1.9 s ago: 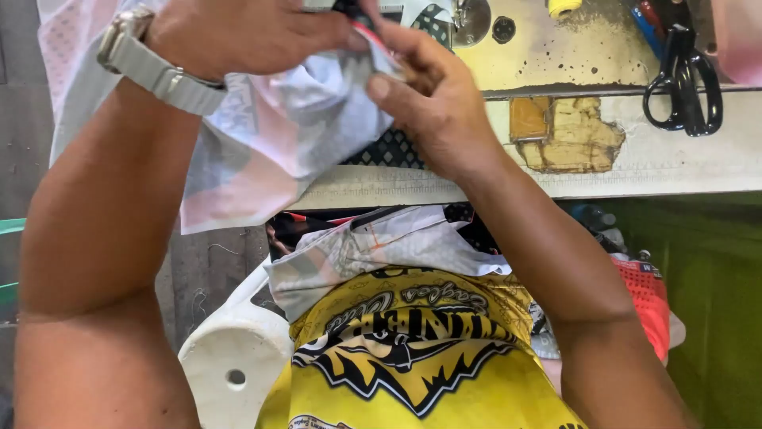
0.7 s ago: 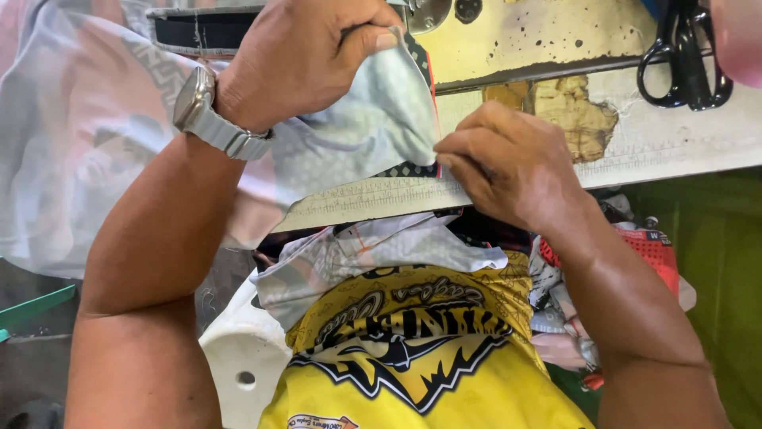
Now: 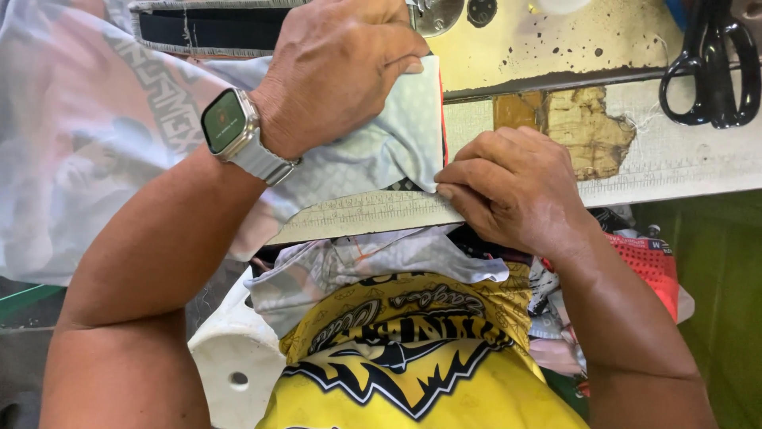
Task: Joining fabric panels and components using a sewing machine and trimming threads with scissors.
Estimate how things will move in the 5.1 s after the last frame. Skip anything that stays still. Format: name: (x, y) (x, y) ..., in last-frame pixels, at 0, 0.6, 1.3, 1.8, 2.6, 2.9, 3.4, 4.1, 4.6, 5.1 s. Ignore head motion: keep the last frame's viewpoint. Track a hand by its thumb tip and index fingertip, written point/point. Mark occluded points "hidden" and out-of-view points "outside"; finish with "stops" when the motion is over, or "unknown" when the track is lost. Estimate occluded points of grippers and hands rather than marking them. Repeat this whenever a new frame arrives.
pale printed inside-out jersey: (137, 119) (128, 130) (149, 105) (150, 98) (155, 86) (158, 67) (170, 60) (134, 65) (156, 111) (167, 75)
left hand: (428, 56)/(427, 53) (425, 63)/(424, 59) (411, 131)/(424, 66) (397, 105)/(414, 42) (399, 84)/(414, 29) (397, 86)/(420, 29) (402, 79)/(427, 24) (393, 65)/(416, 24) (440, 140)/(418, 102) (377, 72)/(380, 96)
right hand: (431, 183)/(442, 179) (448, 134)/(441, 113) (451, 105)/(435, 71) (441, 96)/(428, 44) (440, 86)/(434, 23) (439, 91)/(435, 22) unknown

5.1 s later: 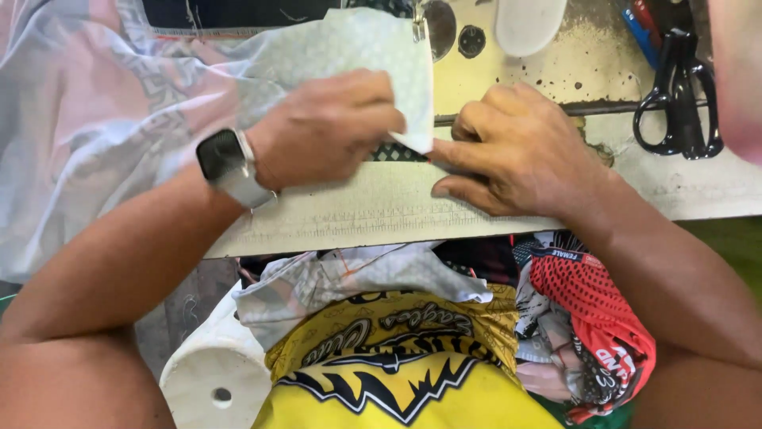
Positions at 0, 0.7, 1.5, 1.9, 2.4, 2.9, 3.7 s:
pale printed inside-out jersey: (179, 89) (182, 72) (167, 80) (160, 31) (161, 38) (160, 40) (166, 26)
left hand: (374, 94)/(376, 117) (383, 114)/(386, 127) (378, 120)/(396, 104) (383, 73)/(406, 64) (387, 63)/(405, 71) (406, 78)/(404, 78) (382, 71)/(399, 77)
right hand: (433, 195)/(431, 147) (430, 210)/(416, 166) (425, 183)/(421, 137) (427, 156)/(428, 93) (436, 139)/(425, 92) (439, 136)/(433, 97) (430, 131)/(427, 90)

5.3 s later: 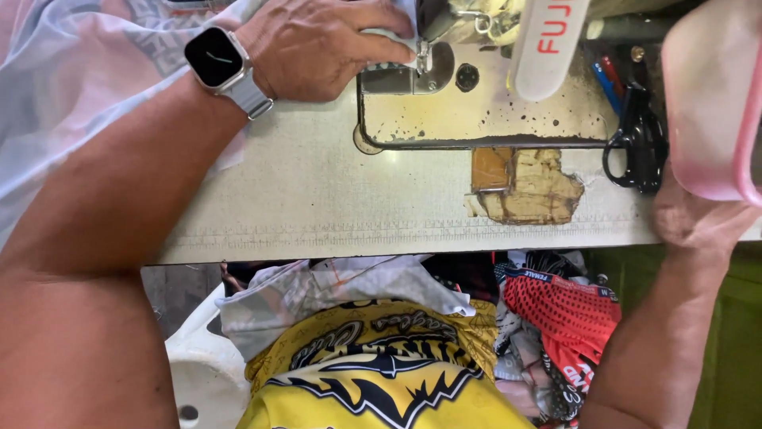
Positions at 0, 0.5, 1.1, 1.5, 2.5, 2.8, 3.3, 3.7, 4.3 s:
pale printed inside-out jersey: (107, 54) (23, 151) (335, 188) (340, 177) (267, 212) (277, 198) (281, 204) (287, 186) (314, 199)
left hand: (368, 40)/(415, 59) (366, 39)/(404, 40) (335, 219)/(325, 152) (398, 116)/(386, 117) unknown
right hand: (684, 148)/(714, 132) outside unknown

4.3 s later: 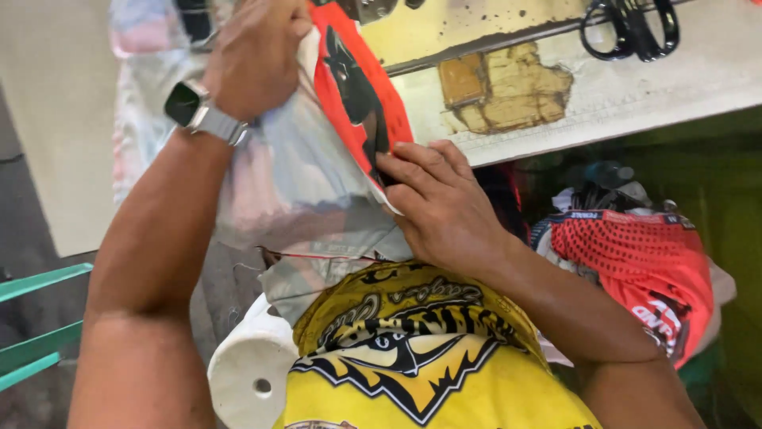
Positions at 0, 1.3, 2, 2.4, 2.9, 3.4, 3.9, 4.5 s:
pale printed inside-out jersey: (274, 149) (259, 148) (270, 152) (277, 148) (273, 151) (217, 93) (220, 69) (231, 61)
left hand: (295, 28)/(296, 38) (335, 70)/(330, 81) (338, 48)/(343, 43) (379, 36)/(386, 42) (378, 21)/(395, 7) (373, 21)/(387, 6) (362, 19)/(379, 18) (367, 7)/(368, 24)
right hand: (388, 206)/(392, 202) (402, 227)/(399, 215) (433, 199)/(429, 120) (413, 227)/(407, 237) (457, 205)/(435, 180) (400, 81)/(395, 68) (411, 76)/(406, 75) (412, 83)/(416, 64)

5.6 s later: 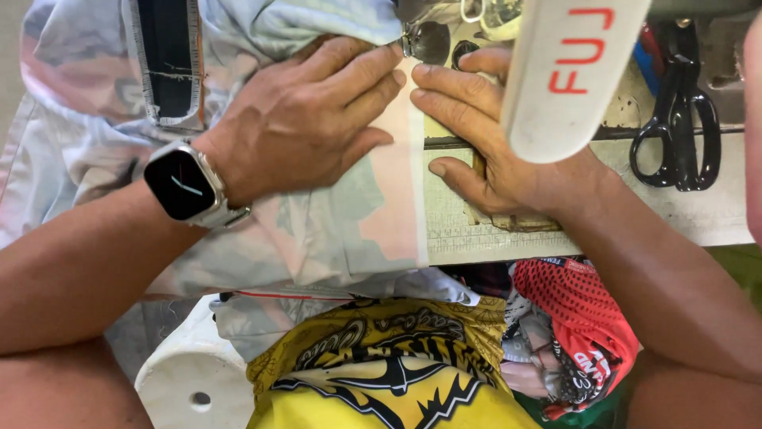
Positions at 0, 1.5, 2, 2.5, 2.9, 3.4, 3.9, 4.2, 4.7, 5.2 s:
pale printed inside-out jersey: (220, 107) (199, 117) (217, 150) (229, 172) (236, 185) (238, 209) (253, 231) (274, 238) (252, 225) (205, 218)
right hand: (431, 161)/(418, 93) outside outside outside (417, 348)/(413, 349) (415, 292)/(417, 284) (402, 334)/(405, 325) (393, 365)/(400, 347) (418, 295)/(438, 264) (420, 286)/(417, 258)

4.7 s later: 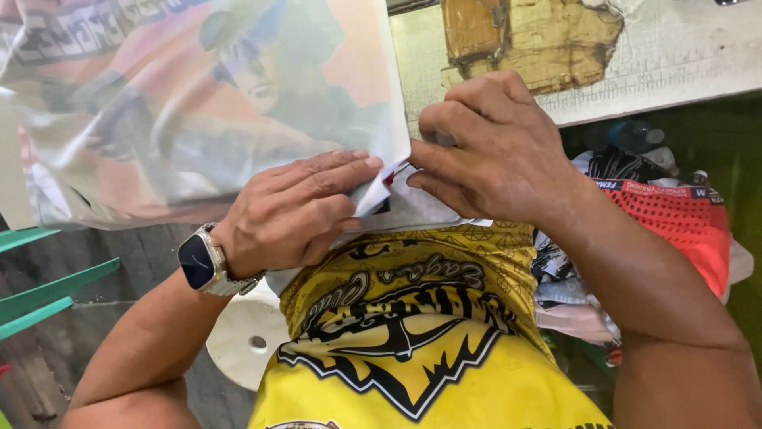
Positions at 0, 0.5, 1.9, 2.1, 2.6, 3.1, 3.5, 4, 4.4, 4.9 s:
pale printed inside-out jersey: (202, 101) (169, 107) (188, 72) (204, 83) (160, 114) (167, 116) (147, 110) (149, 80) (125, 41) (121, 52)
left hand: (360, 222)/(349, 211) (355, 145)/(364, 120) outside outside (384, 191)/(359, 149) (349, 172)/(351, 151) (356, 124)/(358, 100) (364, 108)/(354, 1) (346, 37)/outside outside
right hand: (401, 183)/(418, 147) (406, 177)/(396, 143) (364, 41)/outside (378, 70)/(380, 17) (386, 206)/(382, 136) (384, 205)/(381, 140) (382, 194)/(394, 147) (392, 184)/(400, 126) (375, 132)/(390, 55) (375, 85)/(375, 16)

